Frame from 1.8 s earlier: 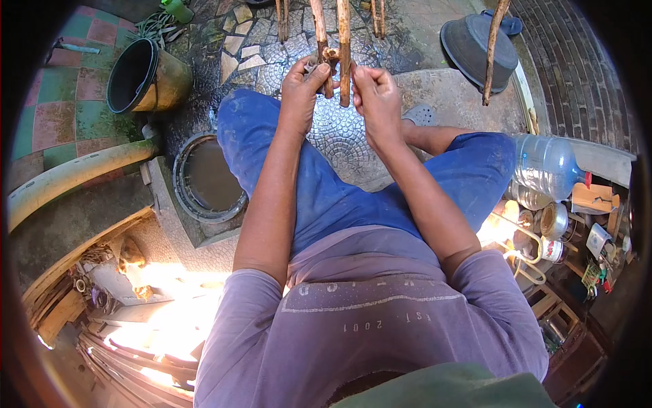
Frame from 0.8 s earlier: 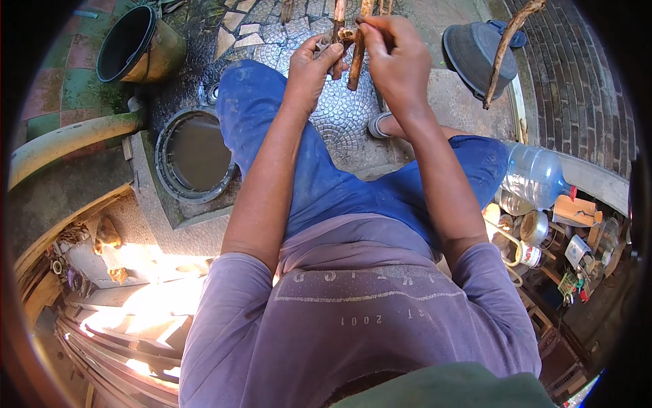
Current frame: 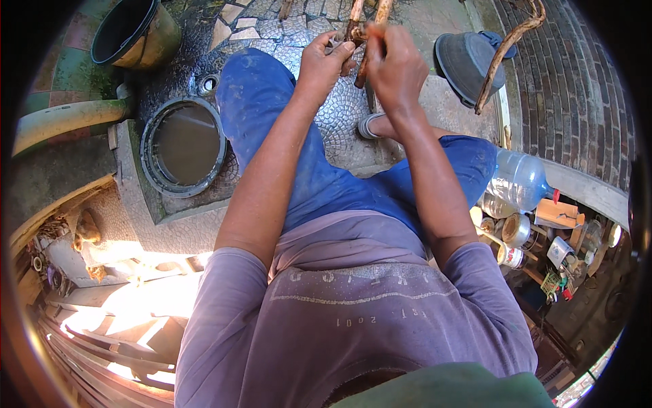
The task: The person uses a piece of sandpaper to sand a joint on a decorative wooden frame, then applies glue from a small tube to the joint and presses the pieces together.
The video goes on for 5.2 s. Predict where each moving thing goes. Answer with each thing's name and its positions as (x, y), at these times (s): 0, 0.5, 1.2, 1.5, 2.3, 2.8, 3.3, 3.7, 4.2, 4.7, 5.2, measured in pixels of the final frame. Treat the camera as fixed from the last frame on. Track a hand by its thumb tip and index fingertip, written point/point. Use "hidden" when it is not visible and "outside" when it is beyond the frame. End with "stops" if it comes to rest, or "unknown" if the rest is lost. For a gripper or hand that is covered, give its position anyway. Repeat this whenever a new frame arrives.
decorative wooden branch frame: (361, 22) (360, 27) (364, 32) (360, 29) (353, 28) (360, 28) (362, 31) (369, 34) (374, 27) (376, 29) (372, 32)
folded reddish-brown sandpaper: (368, 30) (368, 17) hidden hidden hidden hidden hidden hidden (367, 64) (379, 64) (391, 64)
small grey rag: (333, 45) (331, 46) (321, 55) (312, 34) (349, 63) (356, 62) (326, 15) (338, 23) (341, 15) (345, 18) hidden
left hand: (354, 44)/(351, 39) (351, 46)/(349, 41) (341, 53)/(338, 46) (315, 39)/(318, 31) (347, 88)/(360, 74) (355, 87)/(365, 76) (332, 2)/outside (361, 2)/(364, 10) outside stops
right hand: (372, 34)/(378, 33) (375, 28)/(377, 25) outside outside outside outside outside outside (372, 64)/(360, 59) (361, 66)/(355, 60) (395, 71)/(390, 65)

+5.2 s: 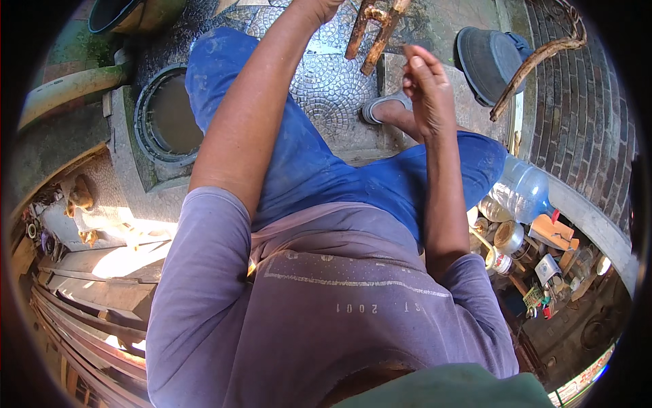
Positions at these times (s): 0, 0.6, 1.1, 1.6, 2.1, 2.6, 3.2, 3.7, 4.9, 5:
decorative wooden branch frame: (392, 14) (388, 21) (392, 22) (407, 8) outside outside outside outside outside outside
folded reddish-brown sandpaper: (409, 52) (364, 43) (361, 50) (364, 70) (424, 14) outside outside outside (446, 8) (441, 13)
right hand: (411, 61)/(407, 53) (380, 59)/(375, 45) (376, 69)/(370, 56) (378, 85)/(371, 72) (427, 29)/(425, 17) outside outside outside (455, 11)/outside (454, 13)/(443, 1)

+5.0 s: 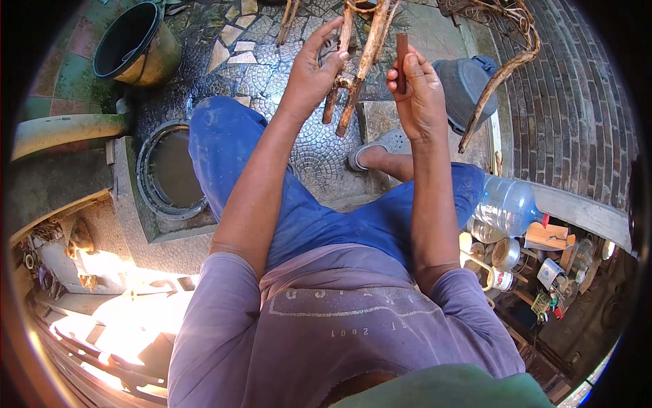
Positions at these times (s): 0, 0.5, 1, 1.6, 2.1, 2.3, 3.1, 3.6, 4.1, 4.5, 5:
decorative wooden branch frame: (374, 39) (377, 28) (370, 47) (365, 69) (329, 55) (327, 62) (303, 78) (292, 73) (295, 76) (300, 75) (353, 71)
folded reddish-brown sandpaper: (401, 61) (355, 49) (357, 67) (333, 74) (307, 80) (303, 79) (293, 82) (294, 92) (300, 91) (296, 84) (321, 79)
small grey rag: (329, 48) hidden hidden (313, 89) hidden hidden hidden hidden hidden hidden (299, 98)
left hand: (350, 53)/(343, 23) (346, 56)/(350, 52) (344, 54)/(350, 58) (328, 82)/(320, 79) (299, 78)/(303, 75) (301, 78)/(301, 72) (297, 85)/(291, 79) (295, 93)/(290, 89) (299, 88)/(295, 81) (301, 94)/(294, 84) (320, 90)/(317, 85)
right hand: (411, 59)/(402, 49) (363, 57)/(364, 54) outside outside outside outside outside outside outside outside outside

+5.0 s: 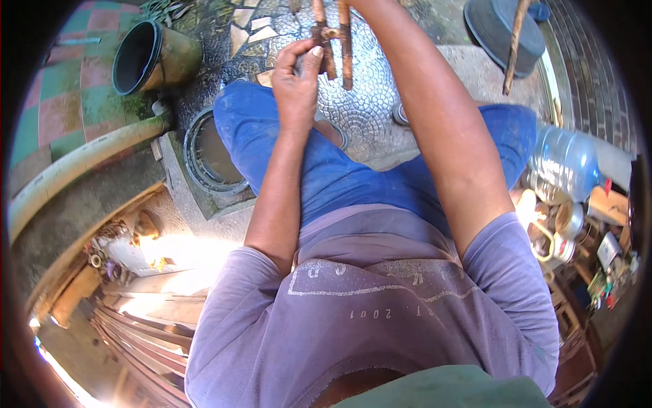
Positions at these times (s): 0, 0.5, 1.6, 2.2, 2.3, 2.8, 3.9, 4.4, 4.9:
decorative wooden branch frame: (343, 22) (351, 10) (356, 8) (363, 1) stops
folded reddish-brown sandpaper: (318, 39) (327, 39) hidden outside outside outside (341, 46) (332, 38) (331, 27)
small grey rag: (301, 64) (322, 80) hidden hidden hidden hidden hidden hidden (324, 63)
left hand: (319, 50)/(316, 46) (334, 59)/(327, 48) (331, 39)/(326, 31) (331, 20)/(325, 10) (333, 21)/(327, 11) (327, 19)/(325, 11) (341, 61)/(338, 51) (337, 55)/(333, 47) (335, 41)/(330, 35)

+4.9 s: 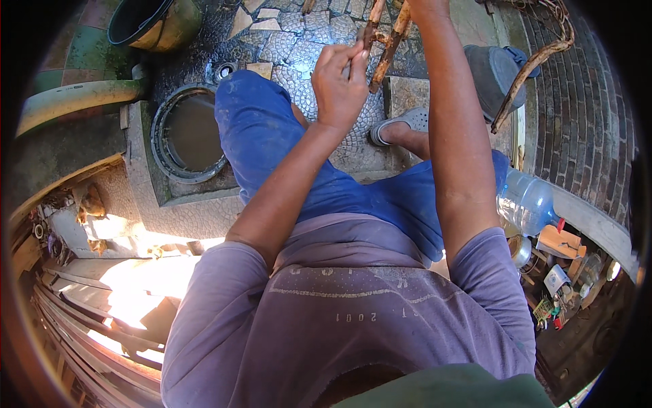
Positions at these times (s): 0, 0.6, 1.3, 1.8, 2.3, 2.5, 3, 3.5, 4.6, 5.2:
decorative wooden branch frame: (399, 27) (400, 27) (401, 28) (396, 30) (396, 27) (391, 31) outside outside (403, 1) outside
folded reddish-brown sandpaper: (367, 39) (373, 11) (373, 34) (354, 49) (385, 46) (396, 45) (421, 44) (412, 29) (405, 19) (378, 34)
small grey rag: (346, 69) (348, 36) hidden hidden (345, 56) (344, 56) (344, 53) (334, 55) (345, 56) (346, 56)
left hand: (365, 53)/(362, 45) (369, 27)/(366, 21) (366, 53)/(368, 45) (352, 50)/(355, 46) (370, 59)/(361, 44) (370, 57)/(363, 44) (368, 56)/(363, 43) (366, 56)/(361, 43) (366, 55)/(364, 44) (369, 58)/(367, 46)
right hand: outside outside outside outside outside (382, 40)/(361, 40) (419, 53)/(415, 52) (462, 83)/(466, 58) (420, 47)/(414, 25) (394, 64)/(388, 41)

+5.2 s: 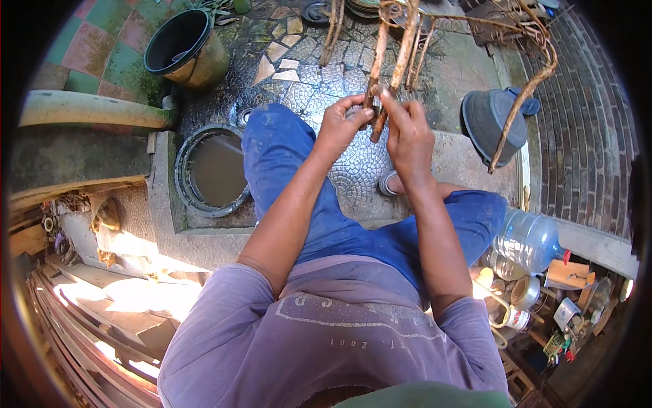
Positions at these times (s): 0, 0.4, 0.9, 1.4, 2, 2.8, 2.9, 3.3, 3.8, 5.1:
decorative wooden branch frame: (405, 49) (402, 55) (399, 63) (395, 60) (388, 58) (394, 63) (392, 63) (397, 60) (406, 56) (412, 52)
folded reddish-brown sandpaper: (378, 90) (386, 77) (383, 92) (385, 98) (385, 95) (397, 94) (387, 105) (388, 100) (393, 74) (390, 78)
right hand: (393, 117)/(386, 96) (399, 102)/(392, 81) (395, 114)/(391, 94) (390, 117)/(390, 101) (390, 109)/(392, 95) (401, 110)/(401, 98) (390, 117)/(391, 105) (389, 111)/(390, 99) (404, 92)/(400, 79) (397, 79)/(386, 73)

